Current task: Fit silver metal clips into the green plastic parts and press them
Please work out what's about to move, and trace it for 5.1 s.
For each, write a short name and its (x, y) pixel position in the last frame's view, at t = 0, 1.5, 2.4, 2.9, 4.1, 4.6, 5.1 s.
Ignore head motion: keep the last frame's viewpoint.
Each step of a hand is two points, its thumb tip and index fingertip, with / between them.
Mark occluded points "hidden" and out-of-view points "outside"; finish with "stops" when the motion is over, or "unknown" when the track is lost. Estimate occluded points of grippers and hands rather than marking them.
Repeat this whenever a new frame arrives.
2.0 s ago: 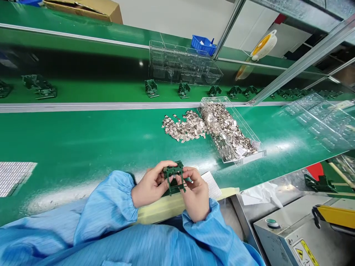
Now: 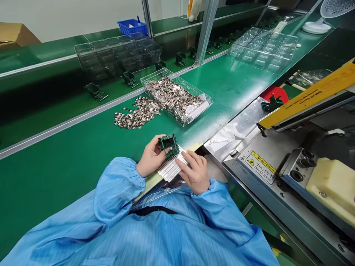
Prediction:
green plastic part: (169, 146) (168, 139) (160, 133) (151, 152) (159, 160) (203, 202) (328, 217)
left hand: (173, 148)/(168, 139) (174, 143)/(167, 136) (167, 138)/(159, 132) (153, 155)/(150, 146) (157, 164)/(157, 152) (193, 203)/(209, 180) outside
right hand: (181, 169)/(176, 161) (165, 180)/(164, 183) (182, 179)/(179, 181) (185, 169)/(183, 170) (160, 158)/(164, 161) (214, 224)/(220, 192) unknown

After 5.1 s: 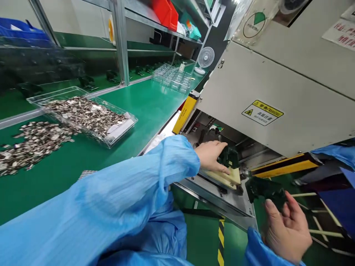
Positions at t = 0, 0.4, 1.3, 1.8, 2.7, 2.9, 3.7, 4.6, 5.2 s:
green plastic part: (199, 180) (237, 159) (226, 160) stops
green plastic part: (229, 157) (214, 151) (162, 175) (146, 158) outside stops
green plastic part: hidden hidden hidden hidden hidden hidden outside (23, 212) (23, 217)
left hand: (229, 171)/(227, 145) (206, 146)/(212, 139) (162, 169)/(162, 165) (132, 155)/(134, 150) unknown

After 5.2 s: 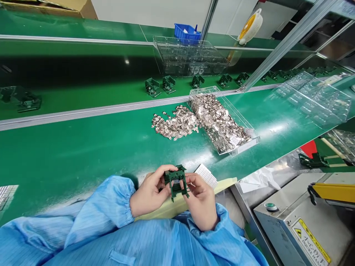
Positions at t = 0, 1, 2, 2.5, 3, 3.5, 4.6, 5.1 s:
green plastic part: (176, 183) (196, 210) (217, 175) (217, 176) (217, 175) (210, 173) (206, 186) (215, 197)
left hand: (173, 183)/(177, 172) (193, 210)/(202, 201) (212, 177)/(219, 169) (212, 177)/(219, 169) (211, 177)/(220, 169) (210, 178)/(213, 166) (200, 190)/(203, 176) (213, 200)/(214, 186)
right hand: (180, 182)/(180, 185) (206, 212)/(210, 216) (200, 210)/(189, 212) (201, 212)/(191, 216) (199, 204)/(195, 215) (212, 211)/(205, 209) (209, 188)/(205, 189) (225, 220)/(246, 191)

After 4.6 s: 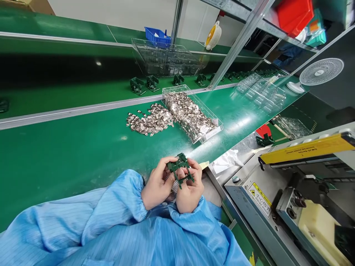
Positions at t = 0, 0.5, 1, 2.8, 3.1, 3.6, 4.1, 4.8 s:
green plastic part: (345, 244) (345, 244) (345, 244) (178, 124) (96, 91) (114, 88) stops
green plastic part: (181, 170) (188, 177) outside hidden hidden hidden hidden hidden
green plastic part: hidden hidden hidden (2, 96) (2, 96) (2, 96) outside (111, 151)
left hand: (175, 174)/(176, 161) (184, 178)/(185, 167) outside (175, 131)/(179, 112) (101, 92)/(87, 83) (65, 86)/(32, 69) (19, 83)/outside (116, 165)/(99, 136)
right hand: (181, 170)/(179, 172) (193, 191)/(207, 163) outside unknown

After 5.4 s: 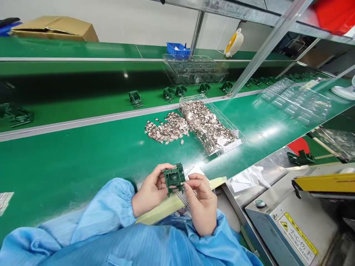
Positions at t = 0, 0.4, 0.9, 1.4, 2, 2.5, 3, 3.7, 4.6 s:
green plastic part: (175, 179) (177, 184) (174, 186) (182, 198) (207, 176) (208, 177) (206, 177) (208, 183) outside
left hand: (179, 189)/(174, 170) (176, 189)/(177, 174) (173, 186)/(174, 175) (181, 199)/(182, 187) (206, 181)/(205, 167) (203, 181)/(207, 169) (205, 181)/(205, 168) (203, 186)/(205, 174) outside
right hand: (185, 185)/(184, 187) (181, 184)/(179, 187) (179, 185)/(180, 188) (184, 197)/(188, 200) (190, 209)/(184, 212) (192, 210)/(187, 217) unknown

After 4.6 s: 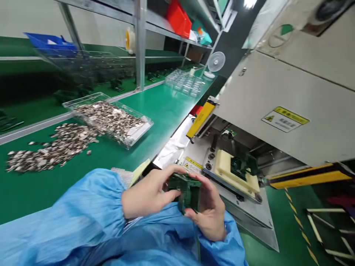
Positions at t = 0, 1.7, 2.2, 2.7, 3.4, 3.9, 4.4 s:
green plastic part: (243, 166) (178, 173) (171, 175) outside outside stops
green plastic part: (186, 192) (246, 165) hidden hidden hidden hidden hidden
left hand: (176, 194)/(185, 176) (174, 183)/(182, 164) (159, 188)/(174, 163) outside unknown

